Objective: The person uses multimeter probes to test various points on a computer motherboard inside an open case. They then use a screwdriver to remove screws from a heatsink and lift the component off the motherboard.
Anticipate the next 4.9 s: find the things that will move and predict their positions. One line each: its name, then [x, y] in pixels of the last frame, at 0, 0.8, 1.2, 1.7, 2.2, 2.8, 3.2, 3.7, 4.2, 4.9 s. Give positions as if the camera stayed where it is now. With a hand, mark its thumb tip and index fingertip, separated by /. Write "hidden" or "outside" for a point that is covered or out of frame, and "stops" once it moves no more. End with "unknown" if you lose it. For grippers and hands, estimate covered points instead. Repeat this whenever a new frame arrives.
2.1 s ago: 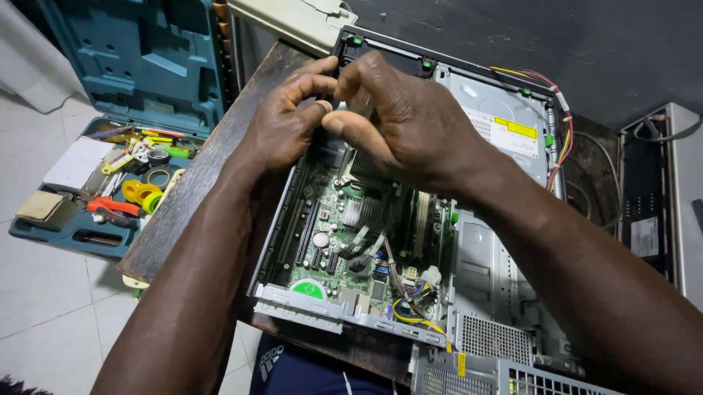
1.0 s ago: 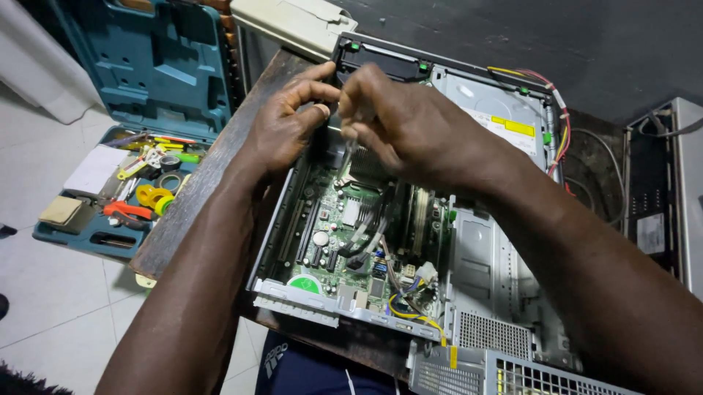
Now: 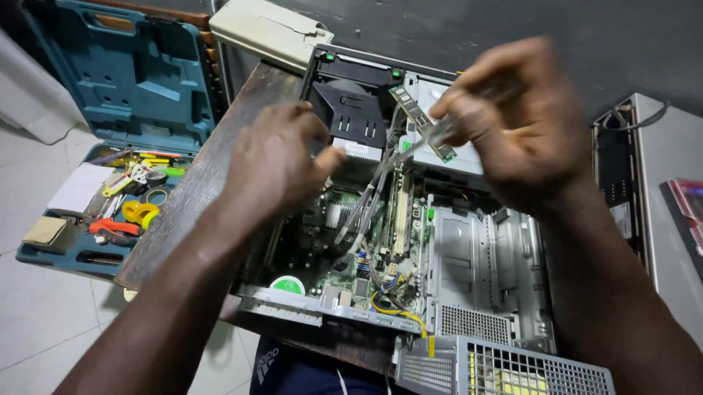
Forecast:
clear-handled screwdriver: [434, 133] [405, 166] [403, 161] [405, 154] [406, 160] [400, 164] [399, 164] [401, 166] [407, 153] [402, 159]
left hand: [345, 156]/[326, 142] [368, 206]/[353, 197] [364, 206]/[342, 211] [363, 206]/[333, 218] [365, 206]/[343, 204] [363, 207]/[339, 208] [366, 207]/[341, 206] [365, 206]/[341, 206] [365, 205]/[340, 206] [365, 205]/[342, 201]
right hand: [463, 95]/[478, 77] [407, 152]/[413, 142] [403, 155]/[405, 136] [392, 148]/[414, 132] [392, 150]/[409, 134] [403, 151]/[404, 116] [403, 148]/[400, 109] [393, 148]/[403, 130] [387, 155]/[404, 129] [391, 170]/[400, 146]

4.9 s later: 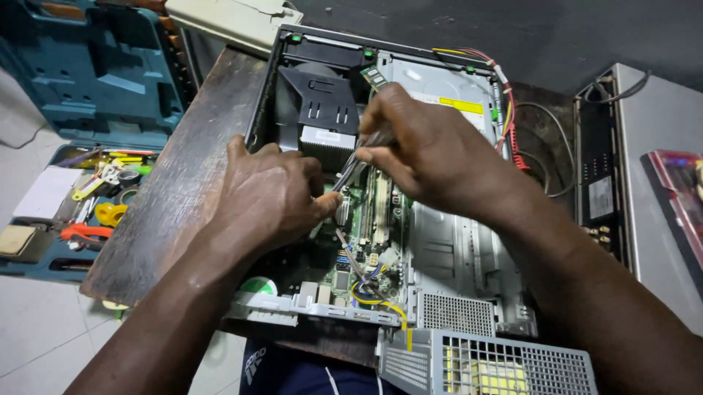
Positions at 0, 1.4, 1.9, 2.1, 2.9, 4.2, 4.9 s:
clear-handled screwdriver: [371, 143] [524, 129] [504, 137] [499, 143] [476, 153] [431, 179] [430, 178]
gray SATA data cables: [347, 173] [351, 164] [354, 161] [354, 159] [357, 144] [350, 145] [360, 143]
left hand: [339, 193]/[316, 189] [323, 161]/[311, 150] [361, 177]/[353, 185] [356, 176]/[343, 182] [336, 173]/[349, 163] [340, 156]/[337, 162] [347, 137]/[332, 133]
right hand: [361, 155]/[368, 128] [525, 90]/[538, 88] [502, 100]/[518, 95] [496, 105]/[511, 100] [471, 116]/[482, 111] [373, 128]/[365, 124] [376, 131]/[370, 125]

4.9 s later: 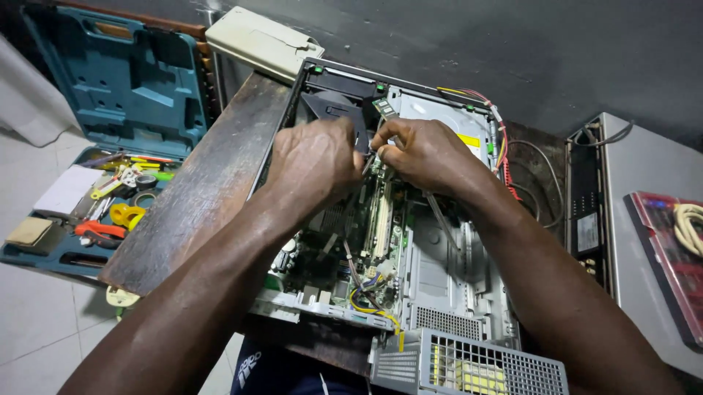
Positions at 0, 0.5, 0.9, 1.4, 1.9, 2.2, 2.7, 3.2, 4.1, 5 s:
clear-handled screwdriver: [429, 197] [404, 97] [404, 93] [407, 91] [406, 93] stops
gray SATA data cables: [368, 162] [361, 175] [354, 177] [355, 182] [345, 177] [353, 166] [357, 176] [324, 147] stops
brown power wires with white connector: [349, 255] [349, 255] [349, 255] [349, 255] [349, 255] [349, 255] [349, 255] [350, 222] [354, 209] [354, 230]
left hand: [357, 156]/[344, 152] [360, 166]/[347, 169] [358, 169]/[346, 168] [360, 175]/[357, 176] [339, 165]/[338, 168] [350, 153]/[349, 157] [322, 74]/[326, 78] [357, 196]/[341, 188] [349, 177]/[361, 176] [360, 199]/[360, 195]
right hand: [383, 153]/[378, 147] [418, 12]/[419, 21] [424, 7]/[424, 15] [422, 11]/[423, 18] [418, 27]/[407, 38] [420, 28]/[409, 39] [437, 23]/[424, 34] [433, 31]/[424, 39] stops

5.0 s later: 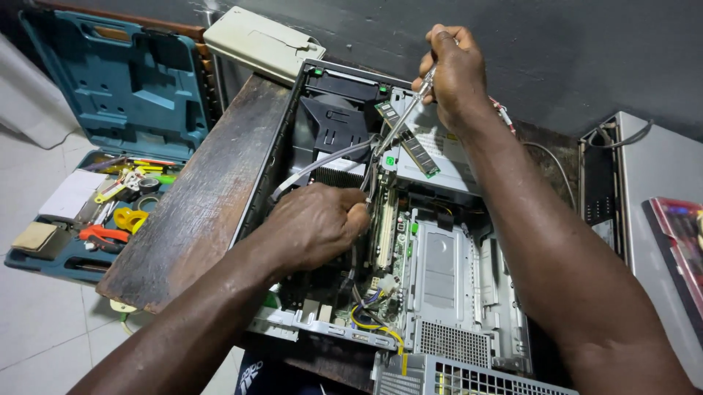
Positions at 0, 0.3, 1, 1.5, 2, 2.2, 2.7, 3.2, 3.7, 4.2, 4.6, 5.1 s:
clear-handled screwdriver: [417, 99] [418, 97] [416, 98] [418, 97] [438, 89] [443, 85] [446, 88] [444, 87] [424, 90] [422, 94] [425, 93] [421, 99]
gray SATA data cables: [327, 159] [327, 159] [327, 159] [349, 139] [355, 119] [354, 116] [364, 107] [344, 91] stops
brown power wires with white connector: [358, 241] [366, 234] [365, 231] [347, 218] [347, 218] [347, 218] [347, 218] [347, 218] [360, 199] [362, 185] [359, 232] [359, 234]
left hand: [363, 212]/[363, 205] [364, 224]/[358, 215] [356, 241]/[359, 209] [342, 150]/[340, 153] [345, 128]/[352, 99] [355, 130]/[352, 107] [360, 103]/[351, 92] [348, 126]/[333, 137] [364, 198]/[352, 198] [356, 190]/[356, 164] [359, 170]/[356, 177] [365, 164]/[359, 164]
right hand: [440, 28]/[430, 37] [441, 29]/[430, 38] [438, 28]/[429, 39] [437, 31]/[431, 40] [490, 14]/[476, 20] [493, 11]/[480, 15] [482, 11]/[473, 19] [485, 10]/[474, 14] [453, 11]/[447, 20] [447, 21]/[439, 29] [448, 26]/[438, 32] [447, 31]/[441, 34]

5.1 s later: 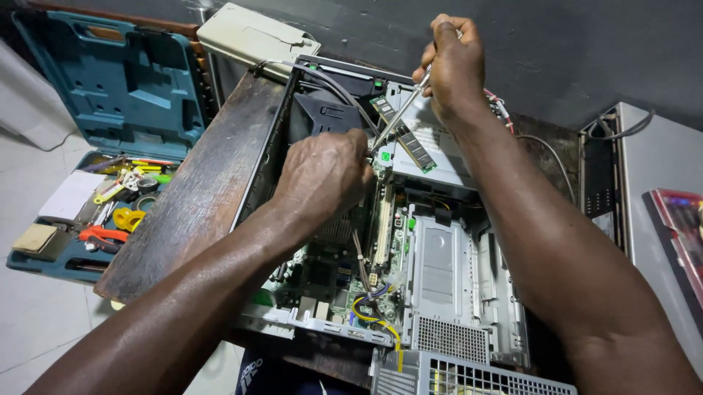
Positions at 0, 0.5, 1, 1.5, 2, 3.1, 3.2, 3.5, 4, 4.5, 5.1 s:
clear-handled screwdriver: [416, 92] [413, 95] [405, 99] [403, 95] [403, 100] [406, 100] [408, 100] [410, 99] [408, 99] [409, 97] [415, 94]
brown power wires with white connector: [356, 230] [350, 230] [350, 243] [348, 242] [348, 244] [349, 250] [348, 250] [348, 251] [346, 245] [348, 253] [350, 246]
left hand: [360, 159]/[354, 160] [363, 157]/[355, 154] [364, 161]/[367, 158] [359, 158]/[361, 153] [359, 162]/[368, 156] [358, 159]/[370, 163] [360, 158]/[368, 163] [362, 156]/[369, 163] [361, 160]/[372, 151] [367, 156]/[366, 161] [368, 149]/[369, 152]
right hand: [441, 22]/[435, 25] [437, 30]/[428, 35] [422, 39]/[415, 41] [418, 22]/[414, 32] [416, 41]/[408, 45] [422, 44]/[416, 49] [424, 46]/[417, 48] [428, 42]/[417, 49] [428, 42]/[419, 45] [434, 31]/[421, 40] [444, 24]/[429, 31]

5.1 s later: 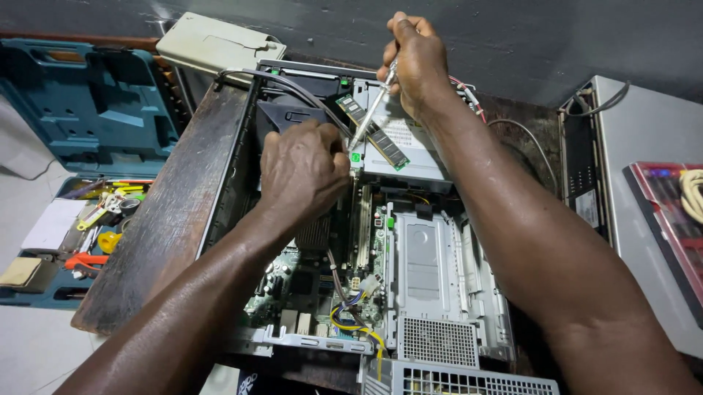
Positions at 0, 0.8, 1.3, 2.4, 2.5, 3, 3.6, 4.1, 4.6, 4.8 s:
clear-handled screwdriver: [383, 90] [397, 132] [405, 155] [423, 146] [428, 145] [428, 140] [436, 141] [442, 152] [366, 91] [439, 149]
brown power wires with white connector: [331, 252] [335, 248] [329, 222] [349, 215] [352, 222] [374, 203] [363, 220] [362, 221] [363, 222] [367, 208]
left hand: [336, 152]/[339, 155] [327, 167]/[318, 168] [319, 164]/[329, 174] [331, 187]/[325, 188] [350, 209]/[340, 214] [368, 227]/[373, 222] [369, 309]/[357, 282] [360, 292]/[374, 273] [364, 299]/[377, 270] [378, 272]/[380, 265]
right hand: [402, 15]/[389, 24] [337, 72]/[341, 76] [337, 174]/[332, 159] [361, 150]/[361, 151] [358, 147]/[358, 147] [356, 115]/[356, 112] [362, 96]/[349, 98] [358, 105]/[341, 110] [350, 98]/[339, 98] [356, 75]/[346, 79]

